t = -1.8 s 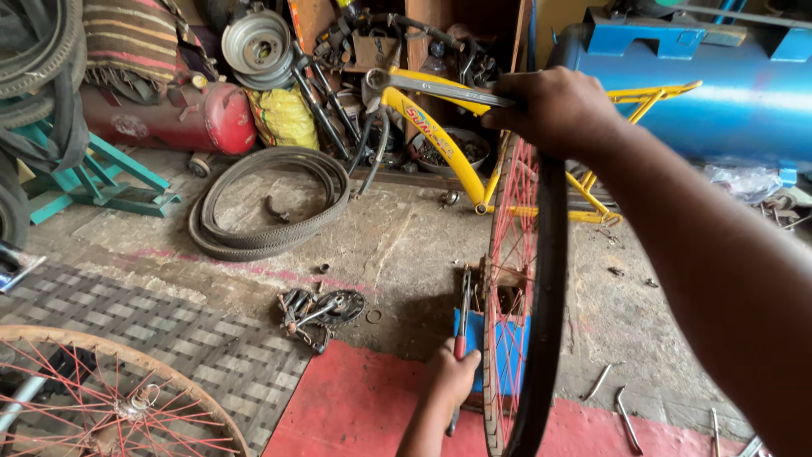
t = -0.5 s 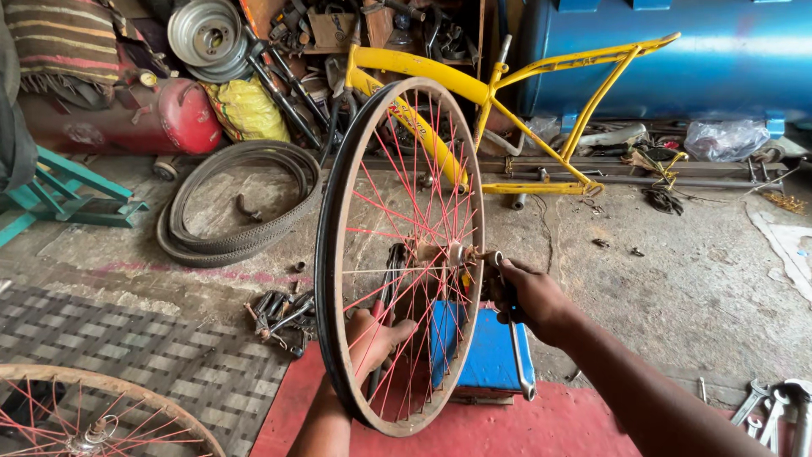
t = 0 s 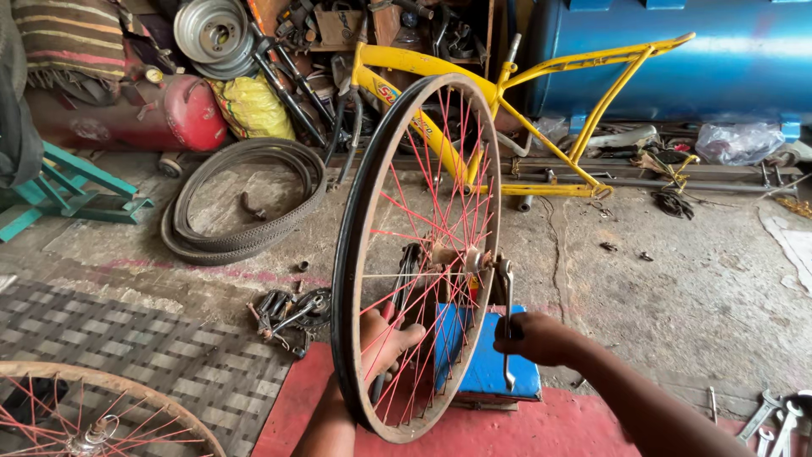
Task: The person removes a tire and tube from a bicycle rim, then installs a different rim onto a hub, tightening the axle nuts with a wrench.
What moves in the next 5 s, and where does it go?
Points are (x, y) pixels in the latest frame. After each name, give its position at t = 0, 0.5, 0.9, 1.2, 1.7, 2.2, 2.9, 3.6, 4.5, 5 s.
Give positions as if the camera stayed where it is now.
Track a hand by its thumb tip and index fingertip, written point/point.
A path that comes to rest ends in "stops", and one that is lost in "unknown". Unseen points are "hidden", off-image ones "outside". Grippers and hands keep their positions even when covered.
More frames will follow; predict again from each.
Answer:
silver ring wrench: (507, 326) (534, 202) (501, 309) (540, 222) (521, 269) (483, 348) (563, 205) (524, 324) (493, 340) (493, 340)
rusty axle nut: hidden hidden hidden hidden hidden hidden (514, 270) (509, 266) (501, 266) (490, 263)
right hand: (501, 343)/(504, 335) (529, 200)/(538, 179) (496, 342)/(481, 337) (542, 239)/(526, 227) (510, 296)/(502, 282) (507, 249)/(498, 251) (539, 232)/(551, 226) (518, 351)/(511, 336) (502, 262)/(510, 257) (490, 266)/(492, 266)

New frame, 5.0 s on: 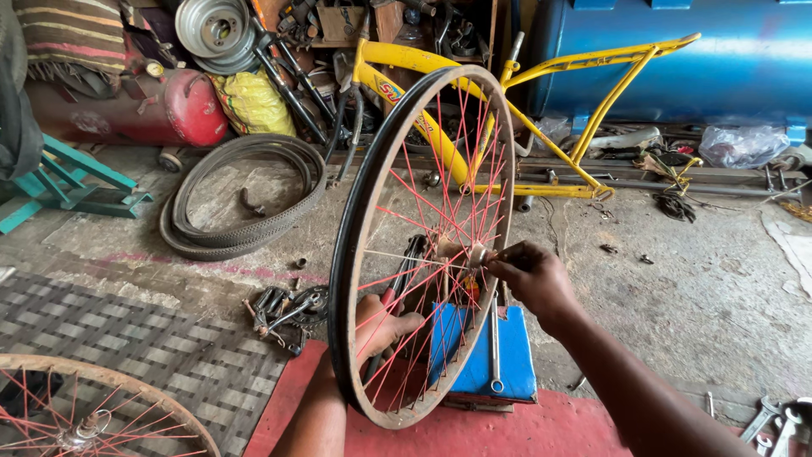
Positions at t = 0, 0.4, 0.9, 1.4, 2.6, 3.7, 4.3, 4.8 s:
bicycle wheel with red spokes: (429, 249) (423, 247) (431, 250) (450, 247) (460, 249) (459, 248) (441, 249) (460, 251)
red-handled pliers: (395, 292) (391, 292) (396, 293) (407, 291) (412, 288) (417, 288) (402, 292) (414, 288)
rusty axle nut: (495, 263) (545, 239) hidden hidden hidden hidden hidden hidden
left hand: (419, 322)/(399, 327) (417, 319)/(394, 324) (425, 322)/(405, 322) (433, 321)/(400, 282) (434, 321)/(409, 287) (435, 319)/(407, 279) (427, 317)/(398, 333) (435, 319)/(405, 265)
right hand: (495, 266)/(497, 266) (536, 243)/(553, 227) (500, 261)/(505, 260) (512, 261)/(520, 243) (525, 257)/(536, 269) (511, 268)/(514, 267) (492, 263)/(497, 256) (512, 271)/(519, 274)

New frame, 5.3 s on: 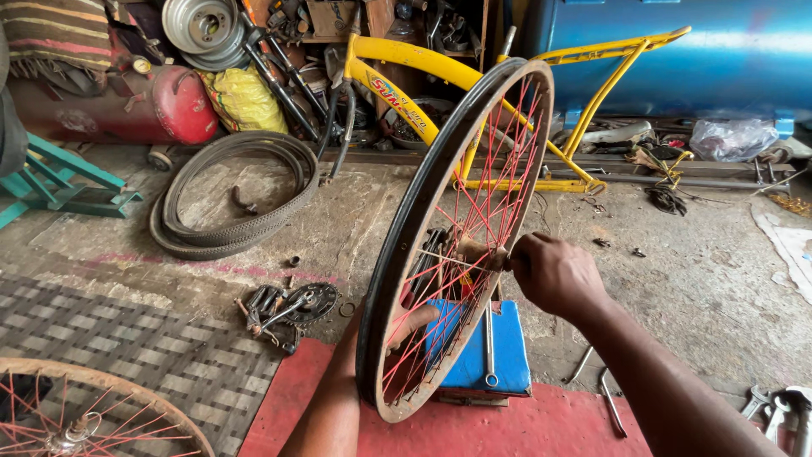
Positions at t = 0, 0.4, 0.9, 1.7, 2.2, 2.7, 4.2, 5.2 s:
bicycle wheel with red spokes: (458, 245) (458, 241) (461, 246) (458, 244) (461, 247) (455, 234) (438, 232) (448, 241)
left hand: (434, 314)/(411, 263) (403, 288)/(414, 279) (435, 311)/(425, 266) (434, 317)/(406, 263) (434, 315)/(406, 263) (439, 298)/(405, 247) (430, 293)/(415, 287) (433, 306)/(405, 291)
right hand: (514, 258)/(520, 265) (522, 263)/(531, 255) (511, 262)/(522, 267) (514, 258)/(516, 267) (524, 265)/(521, 276) (499, 266)/(513, 253) (492, 247)/(493, 259) (501, 245)/(505, 245)

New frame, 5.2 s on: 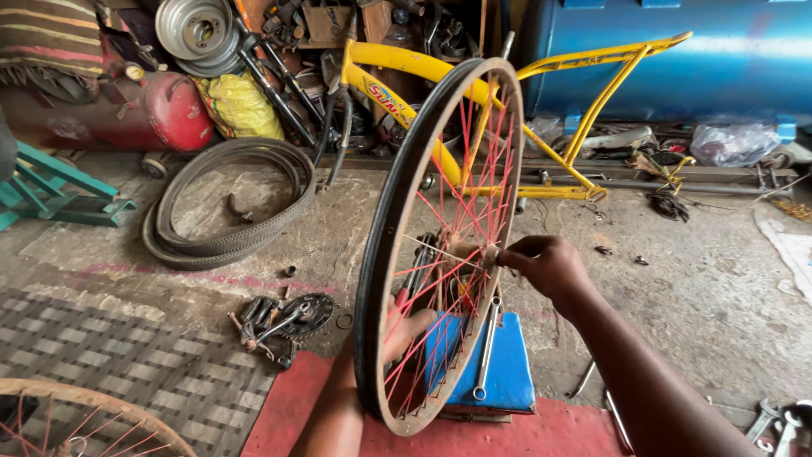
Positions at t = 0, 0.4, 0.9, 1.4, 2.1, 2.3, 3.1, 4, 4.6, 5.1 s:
bicycle wheel with red spokes: (445, 249) (448, 246) (447, 247) (436, 247) (433, 242) (417, 246) (425, 248) (432, 252) (437, 251) (428, 249)
red-handled pliers: (407, 291) (403, 289) (404, 289) (400, 290) (397, 287) (388, 289) (395, 289) stops
rusty axle nut: hidden hidden (518, 268) (500, 256) (509, 253) (495, 251) (636, 212) hidden hidden hidden
left hand: (430, 317)/(402, 301) (428, 315)/(398, 269) (429, 310)/(397, 268) (423, 311)/(401, 311) (423, 309)/(399, 289) (415, 307)/(385, 289) (421, 312)/(393, 327) (423, 320)/(398, 328) stops
right hand: (500, 254)/(504, 253) (515, 254)/(513, 266) (514, 290)/(515, 299) (498, 253)/(513, 242) (505, 310)/(506, 317) (513, 258)/(511, 256) (635, 216)/(621, 209) (497, 254)/(511, 273) (529, 232)/(528, 233) (686, 195)/(688, 184)

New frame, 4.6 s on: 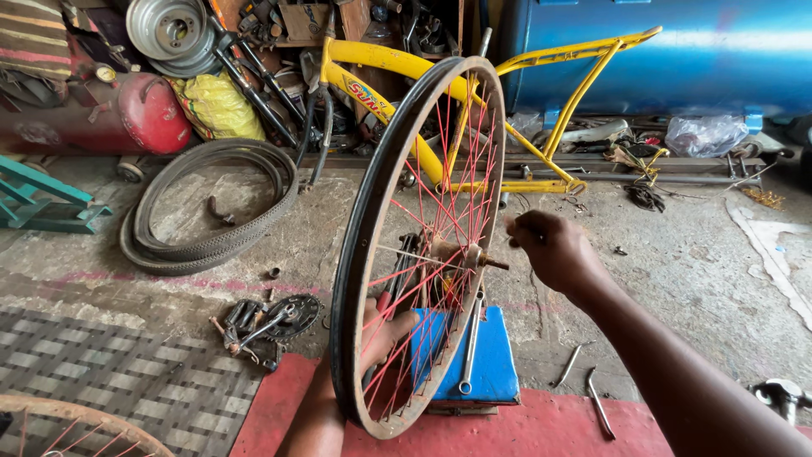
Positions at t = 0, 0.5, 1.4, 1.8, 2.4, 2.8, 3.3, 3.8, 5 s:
bicycle wheel with red spokes: (425, 250) (415, 249) (438, 249) (462, 253) (449, 250) (434, 247) (439, 250) (441, 247) (442, 256)
red-handled pliers: (390, 293) (385, 293) (394, 293) (421, 291) (409, 290) (396, 288) (403, 288) (410, 288) (404, 296)
left hand: (413, 316)/(387, 328) (411, 317)/(385, 334) (414, 319)/(382, 278) (420, 311)/(391, 269) (425, 317)/(400, 276) (418, 314)/(388, 279) (422, 315)/(394, 282) (427, 312)/(412, 285) (426, 320)/(390, 291)
right hand: (515, 229)/(515, 230) (669, 188)/(670, 177) (502, 265)/(503, 274) (525, 274)/(522, 289) (494, 270)/(492, 270) (513, 248)/(507, 256) (488, 273)/(493, 263) (495, 266)/(498, 270) (497, 248)/(498, 258)

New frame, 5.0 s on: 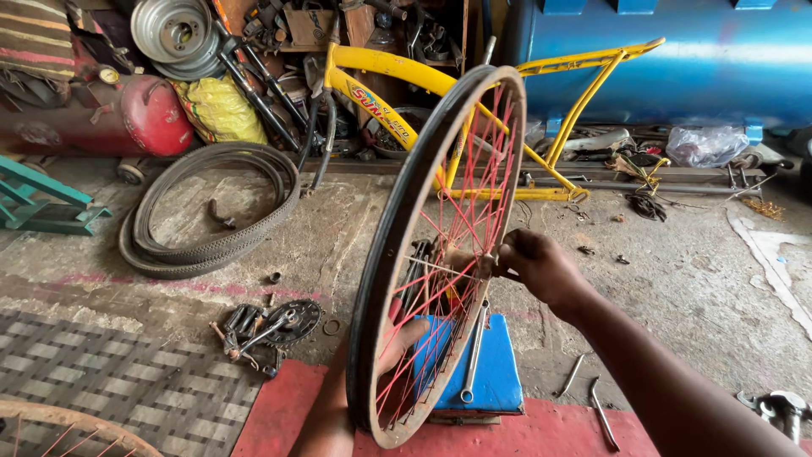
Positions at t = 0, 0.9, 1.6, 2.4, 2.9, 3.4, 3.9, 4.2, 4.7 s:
bicycle wheel with red spokes: (443, 258) (423, 257) (436, 249) (411, 246) (408, 245) (391, 244) (365, 250) (390, 249) (422, 243)
red-handled pliers: (403, 298) (386, 297) (397, 292) (382, 292) (375, 291) (374, 301) (357, 308) (372, 301) (391, 289)
left hand: (426, 323)/(389, 293) (407, 323)/(378, 335) (417, 314)/(392, 311) (407, 316)/(383, 340) (401, 319)/(369, 330) (401, 326)/(373, 325) (387, 326)/(362, 324) (400, 323)/(369, 325) (417, 313)/(385, 330)
right hand: (498, 250)/(499, 260) (492, 279)/(494, 254) (505, 251)/(507, 254) (558, 239)/(574, 216) (487, 262)/(483, 258) (456, 260)/(460, 272) (617, 223)/(615, 222) (572, 207)/(569, 211) (490, 267)/(482, 255)

